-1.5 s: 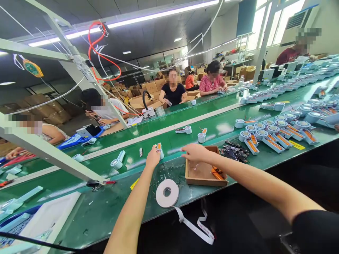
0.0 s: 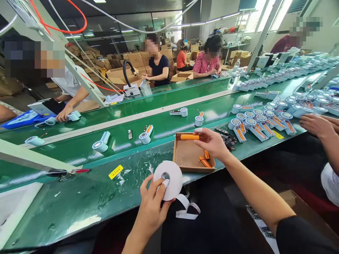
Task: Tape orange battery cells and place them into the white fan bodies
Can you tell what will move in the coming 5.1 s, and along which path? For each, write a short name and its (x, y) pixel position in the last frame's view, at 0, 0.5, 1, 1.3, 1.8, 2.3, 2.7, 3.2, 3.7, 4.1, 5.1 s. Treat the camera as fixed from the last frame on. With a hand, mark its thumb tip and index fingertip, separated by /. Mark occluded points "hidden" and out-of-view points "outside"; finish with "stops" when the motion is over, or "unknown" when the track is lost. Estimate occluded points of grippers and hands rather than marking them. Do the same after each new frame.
white tape roll: (167, 180) (174, 184) (174, 173) (161, 184) (148, 184) (148, 184) (148, 184) (148, 184) (148, 184) (148, 182) (156, 162)
orange battery cell: (189, 137) (182, 162) (193, 160) (266, 126) (230, 131) (195, 136) (140, 136) (142, 134) (145, 132) stops
white fan body: (102, 143) (102, 143) (102, 143) (102, 143) (112, 141) (134, 146) (135, 147) (133, 147) (132, 141) (141, 135) (141, 135)
orange battery cell: hidden hidden hidden hidden hidden hidden hidden hidden hidden (202, 162) (202, 155)
left hand: (167, 195)/(167, 186) (164, 195)/(173, 191) (168, 187)/(177, 184) (162, 200)/(167, 192) (124, 141)/(121, 140) (137, 151)/(135, 150) (135, 149)/(134, 147) (135, 140)/(134, 141) (130, 133)/(128, 135) (145, 187)/(146, 175) (158, 174)/(157, 168)
right hand: (194, 142)/(190, 135) (195, 168)/(191, 167) (190, 167)/(186, 157) (256, 128)/(260, 127) unknown

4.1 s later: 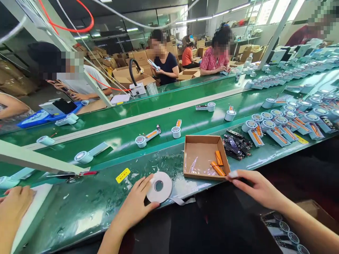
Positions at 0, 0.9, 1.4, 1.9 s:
white tape roll: (158, 187) (168, 167) (185, 179) (188, 179)
orange battery cell: (218, 169) (218, 160) (215, 153) (207, 170)
left hand: (155, 191)/(155, 178) (169, 180)/(168, 173) (183, 192)/(185, 187) (174, 193)/(187, 188)
right hand: (232, 181)/(225, 178) (210, 172)/(213, 165) (221, 158)/(224, 154) (208, 180)/(202, 165)

